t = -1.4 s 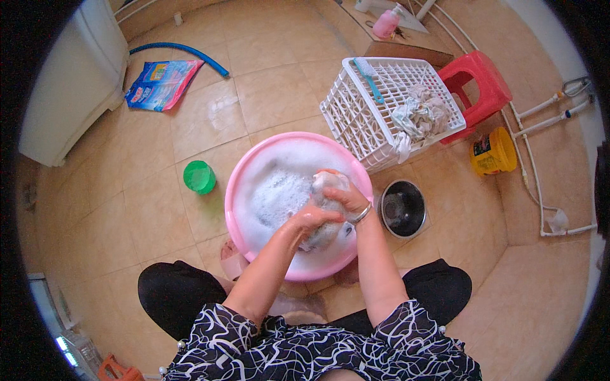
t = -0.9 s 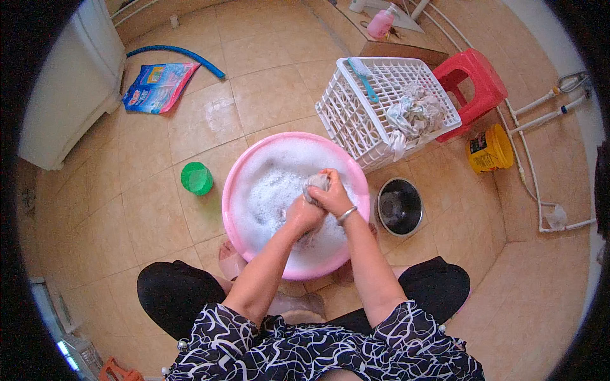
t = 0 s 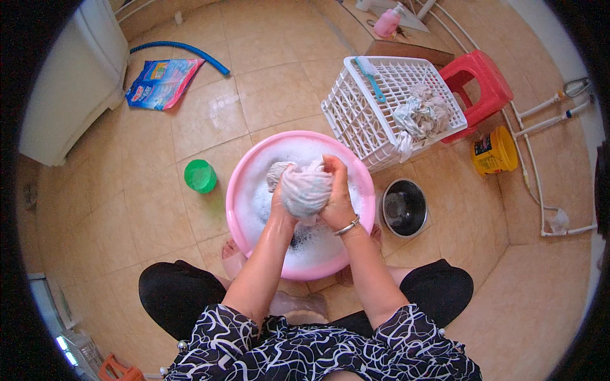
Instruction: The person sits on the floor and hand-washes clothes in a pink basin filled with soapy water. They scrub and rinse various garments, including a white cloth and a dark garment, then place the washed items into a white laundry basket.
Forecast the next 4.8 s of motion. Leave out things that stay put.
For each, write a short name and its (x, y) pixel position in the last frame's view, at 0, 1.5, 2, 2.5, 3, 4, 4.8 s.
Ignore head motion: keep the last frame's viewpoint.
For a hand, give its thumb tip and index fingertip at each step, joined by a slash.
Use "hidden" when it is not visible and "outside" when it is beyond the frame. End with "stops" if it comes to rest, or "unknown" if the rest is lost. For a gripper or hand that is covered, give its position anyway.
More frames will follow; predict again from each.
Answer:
pale pinkish-white cloth: (302, 188) (310, 177) (318, 176) (435, 100) (412, 100) stops
black garment: hidden hidden hidden hidden (306, 220) (287, 207) (297, 218)
left hand: (282, 169)/(305, 164) (317, 167)/(310, 160) (314, 158)/(316, 157) (298, 220)/(298, 207) (310, 212)/(312, 210) (286, 190)/(295, 193) (270, 223)/(270, 223)
right hand: (314, 185)/(325, 168) (361, 174)/(326, 164) (352, 181)/(338, 171) (441, 107)/(451, 105) (352, 172)/(351, 171) (298, 193)/(303, 200) (322, 202)/(328, 196)

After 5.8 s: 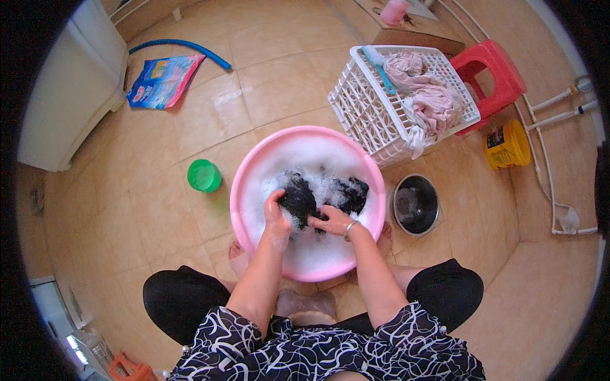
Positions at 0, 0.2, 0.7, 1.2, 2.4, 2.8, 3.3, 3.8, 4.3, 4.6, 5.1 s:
black garment: (317, 199) (316, 200) (317, 204) (308, 183) (325, 189) (319, 190) (318, 194) (324, 204) (315, 199) (320, 199) (314, 202)
left hand: (283, 193)/(298, 186) (280, 187)/(298, 185) (299, 185)/(314, 187) (287, 158)/(303, 154) (314, 192)/(308, 196) (304, 192)/(308, 197) (310, 187)/(316, 189) (308, 194)/(306, 200) (306, 189)/(313, 193) (305, 195)/(298, 194) (292, 182)/(308, 186)
right hand: (311, 220)/(318, 211) (317, 207)/(322, 202) (319, 179)/(328, 184) (318, 238)/(314, 233) (344, 188)/(355, 183) (333, 199)/(342, 185) (329, 180)/(336, 188) (333, 206)/(341, 189) (318, 184)/(327, 181) (335, 201)/(346, 191) (293, 205)/(300, 196)

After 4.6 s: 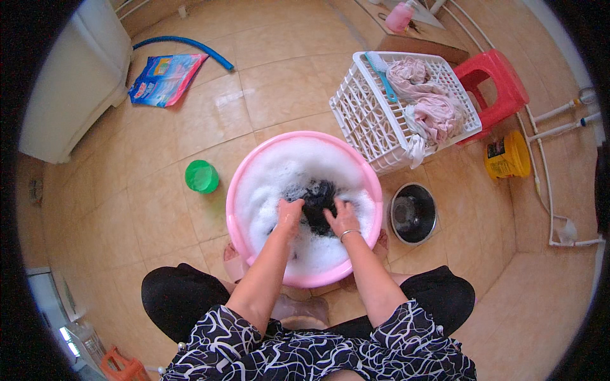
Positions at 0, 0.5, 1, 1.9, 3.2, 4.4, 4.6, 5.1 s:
black garment: (317, 205) (310, 207) (323, 219) (318, 215) (322, 208) (327, 207) (330, 203) (335, 218)
left hand: (302, 200)/(295, 199) (290, 187)/(305, 191) (326, 214)/(311, 201) (309, 195)/(314, 194) (294, 189)/(297, 192) (319, 181)/(331, 182) (347, 204)/(349, 191) (356, 212)/(350, 202)
right hand: (332, 208)/(343, 197) (290, 210)/(297, 201) (331, 193)/(336, 194) (328, 190)/(336, 189) (336, 200)/(349, 199) (330, 179)/(337, 176) (335, 171)/(339, 163) (324, 190)/(330, 188)

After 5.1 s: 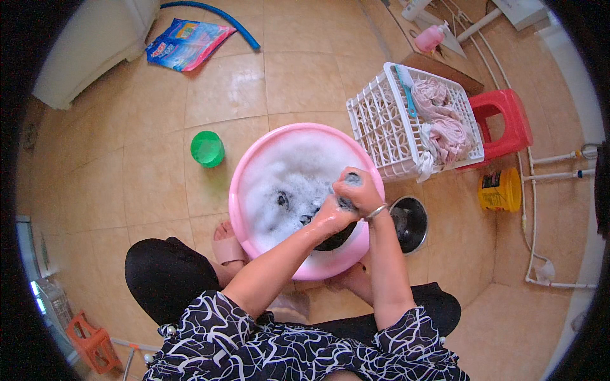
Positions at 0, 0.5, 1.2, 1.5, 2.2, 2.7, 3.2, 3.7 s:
black garment: (340, 215) (331, 207) (312, 192) (310, 199) (316, 211) (313, 228) (313, 196) (329, 207)
left hand: (361, 212)/(356, 202) (340, 207)/(333, 187) (284, 200)/(297, 170) (299, 203)/(295, 191) (305, 202)/(300, 187) (289, 205)/(283, 202) (301, 171)/(313, 175) (314, 173)/(337, 187)
right hand: (336, 186)/(340, 185) (357, 180)/(356, 181) (329, 202)/(341, 189) (321, 211)/(331, 205) (331, 204)/(340, 202) (332, 202)/(334, 200) (306, 188)/(317, 182) (328, 190)/(333, 187)

